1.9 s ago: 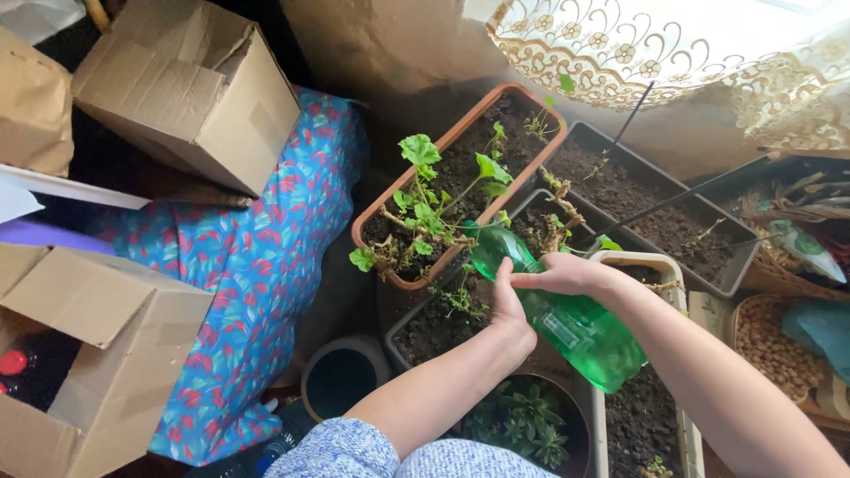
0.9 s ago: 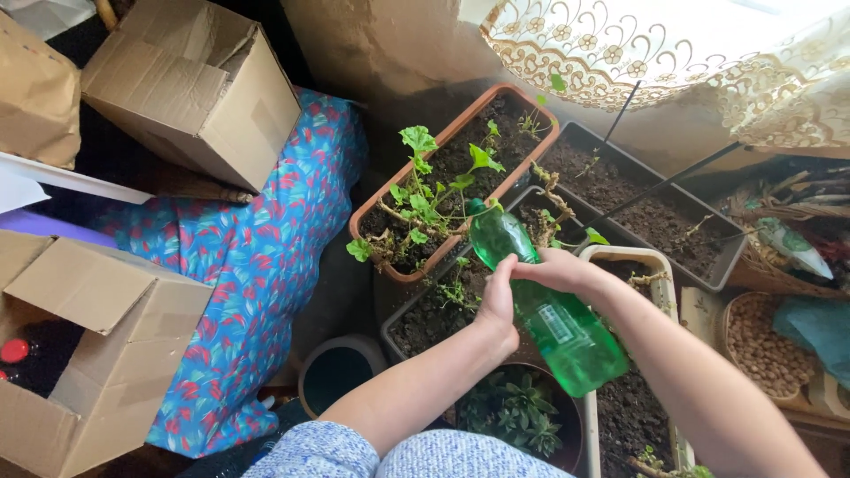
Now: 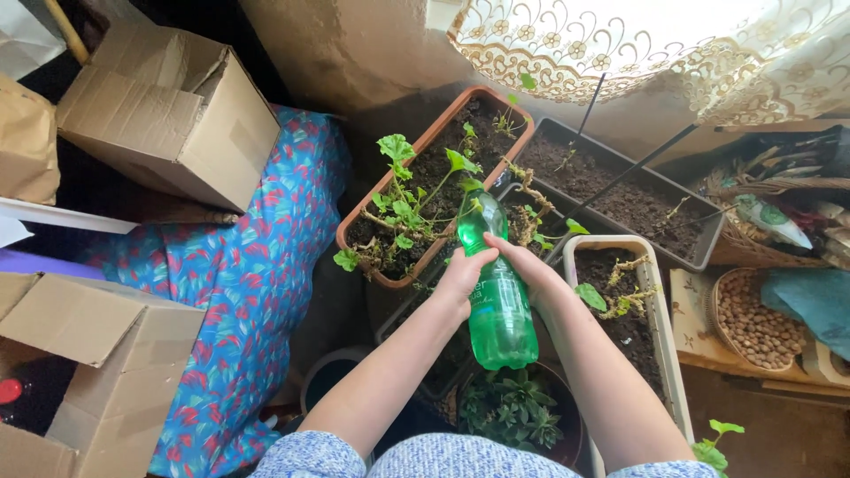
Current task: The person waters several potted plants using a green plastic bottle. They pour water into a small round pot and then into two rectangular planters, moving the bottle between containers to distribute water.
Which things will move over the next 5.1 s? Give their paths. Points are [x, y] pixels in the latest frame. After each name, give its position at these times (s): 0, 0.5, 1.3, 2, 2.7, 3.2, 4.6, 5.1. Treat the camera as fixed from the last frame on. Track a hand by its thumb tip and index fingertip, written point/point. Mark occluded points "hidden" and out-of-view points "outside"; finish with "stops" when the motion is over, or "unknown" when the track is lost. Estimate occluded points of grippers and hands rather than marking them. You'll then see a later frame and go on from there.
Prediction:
green plastic bottle: [495, 284] [492, 265] [498, 275] [506, 279] [502, 282] [509, 308] [502, 320] [508, 336]
left hand: [500, 253]/[483, 252] [508, 236]/[497, 233] [502, 237]/[488, 239] [505, 247]/[485, 248] [503, 252]/[484, 251] [512, 276]/[486, 279] [506, 296]/[469, 300] [495, 318]/[465, 321]
right hand: [484, 234]/[483, 255] [483, 216]/[481, 242] [490, 223]/[491, 243] [503, 231]/[504, 250] [494, 236]/[495, 254] [478, 261]/[480, 279] [480, 273]/[482, 287] [476, 291]/[478, 305]

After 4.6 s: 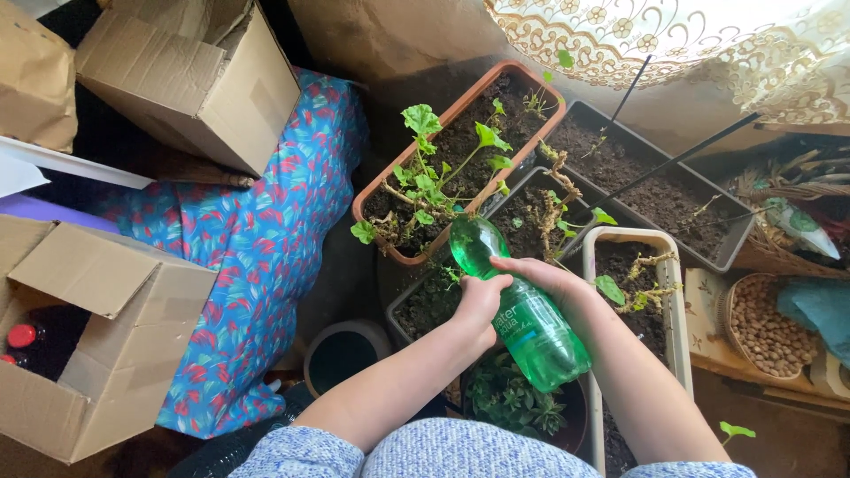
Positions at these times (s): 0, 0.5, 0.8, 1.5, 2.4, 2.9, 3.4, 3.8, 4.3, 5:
green plastic bottle: [517, 304] [520, 321] [522, 325] [434, 325] [383, 341] [386, 343] [391, 356] [390, 362] [380, 368] [376, 352]
left hand: [526, 280]/[486, 281] [509, 302]/[477, 303] [506, 303]/[483, 302] [436, 286]/[421, 276] [395, 289]/[407, 312] [398, 293]/[408, 314] [405, 302]/[408, 327] [403, 319]/[404, 331] [402, 363]/[403, 341] [393, 370]/[399, 333]
right hand: [496, 256]/[497, 270] [491, 273]/[492, 287] [494, 270]/[494, 286] [431, 259]/[413, 289] [379, 292]/[378, 314] [383, 291]/[378, 321] [393, 303]/[384, 331] [392, 321]/[385, 340] [499, 334]/[494, 328] [466, 277]/[467, 272]

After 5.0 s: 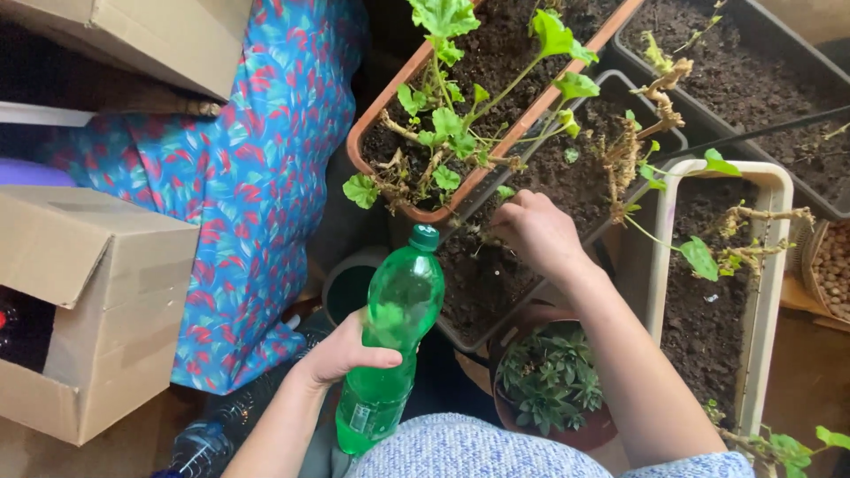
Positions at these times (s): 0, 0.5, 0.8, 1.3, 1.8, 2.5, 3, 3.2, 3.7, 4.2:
small wilted sprig: hidden hidden hidden hidden [471, 207] [469, 217] [458, 218] [460, 218] [457, 220] [451, 214]
right hand: [499, 234]/[500, 228] [491, 204]/[492, 206] [448, 215]/[460, 218] [469, 218]/[480, 217] [479, 211]/[485, 213] [465, 227]/[475, 202] [473, 226]/[467, 213] [468, 229]/[468, 218] [464, 230]/[471, 221] [454, 224]/[458, 213]

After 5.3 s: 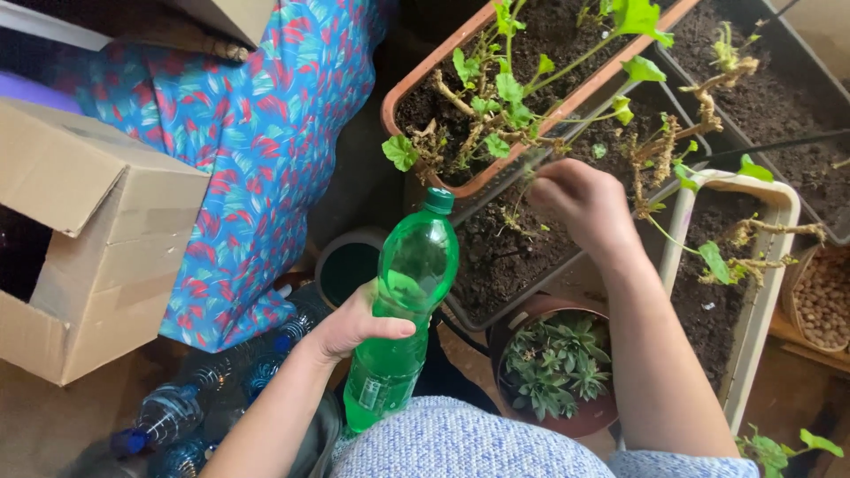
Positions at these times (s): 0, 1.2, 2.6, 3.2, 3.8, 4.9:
green plastic bottle: [401, 312] [426, 301] [436, 306] [436, 313] [416, 303] [420, 304]
small wilted sprig: [527, 177] [582, 419] hidden hidden hidden hidden
left hand: [417, 334]/[423, 286] [432, 304]/[443, 294] [452, 304]/[458, 289] [456, 345]/[462, 291] [434, 319]/[442, 281] [438, 320]/[445, 281]
right hand: [532, 186]/[531, 179] [588, 441]/[579, 430] [647, 456]/[650, 433] [594, 276]/[597, 260] [594, 159]/[605, 148] [594, 247]/[596, 234]

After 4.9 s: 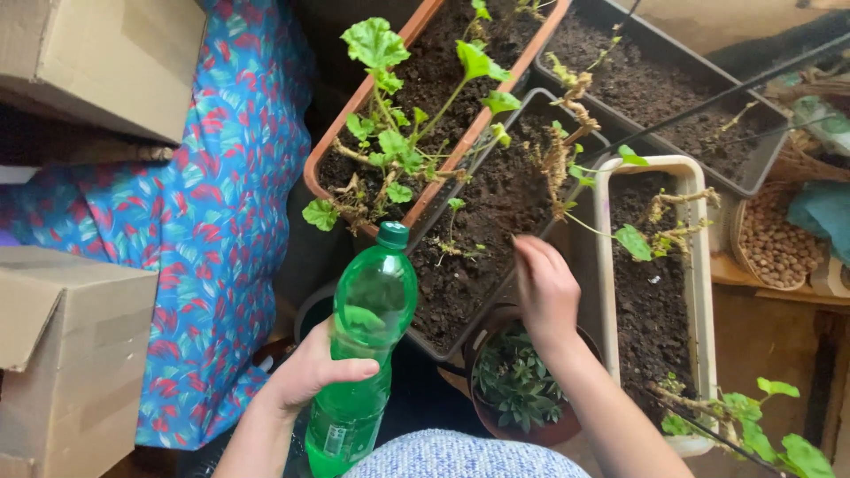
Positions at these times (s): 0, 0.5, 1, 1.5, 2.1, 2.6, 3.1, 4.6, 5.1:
green plastic bottle: [361, 352] [367, 357] [363, 356] [380, 345] [389, 373] [481, 342] [395, 356] [401, 358] [394, 353]
left hand: [377, 365]/[385, 322] [383, 369]/[390, 343] [378, 368]/[388, 346] [395, 350]/[399, 327] [406, 378]/[410, 354] [518, 371]/[509, 314] [433, 335]/[425, 309] [427, 305]/[413, 310] [416, 298]/[402, 305]
right hand: [518, 255]/[516, 242] [619, 358]/[619, 354] [613, 391]/[613, 385] [562, 377]/[568, 358] [585, 413]/[578, 396] [523, 375]/[527, 315] [399, 350]/[411, 302] [397, 323]/[393, 320] [388, 321]/[386, 318]

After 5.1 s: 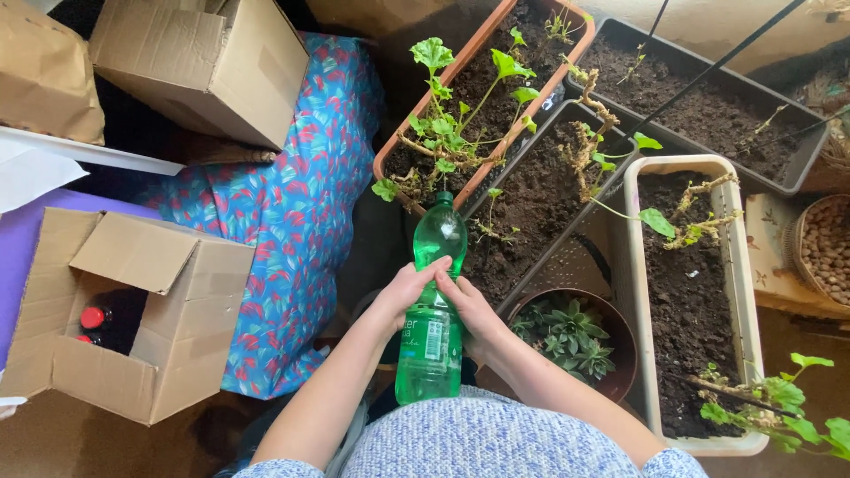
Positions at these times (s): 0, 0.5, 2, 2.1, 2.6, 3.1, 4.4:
green plastic bottle: [434, 303] [438, 301] [431, 311] [431, 311] [432, 316] [401, 324] [425, 356]
left hand: [454, 256]/[443, 268] [464, 255]/[450, 265] [440, 268]/[434, 281] [441, 268]/[437, 280] [448, 269]/[442, 283] [442, 300]/[435, 290] [476, 340]/[451, 344]
right hand: [430, 267]/[429, 278] [436, 266]/[434, 277] [418, 277]/[425, 290] [418, 279]/[422, 291] [420, 282]/[424, 297] [403, 312]/[407, 299] [432, 344]/[429, 341]

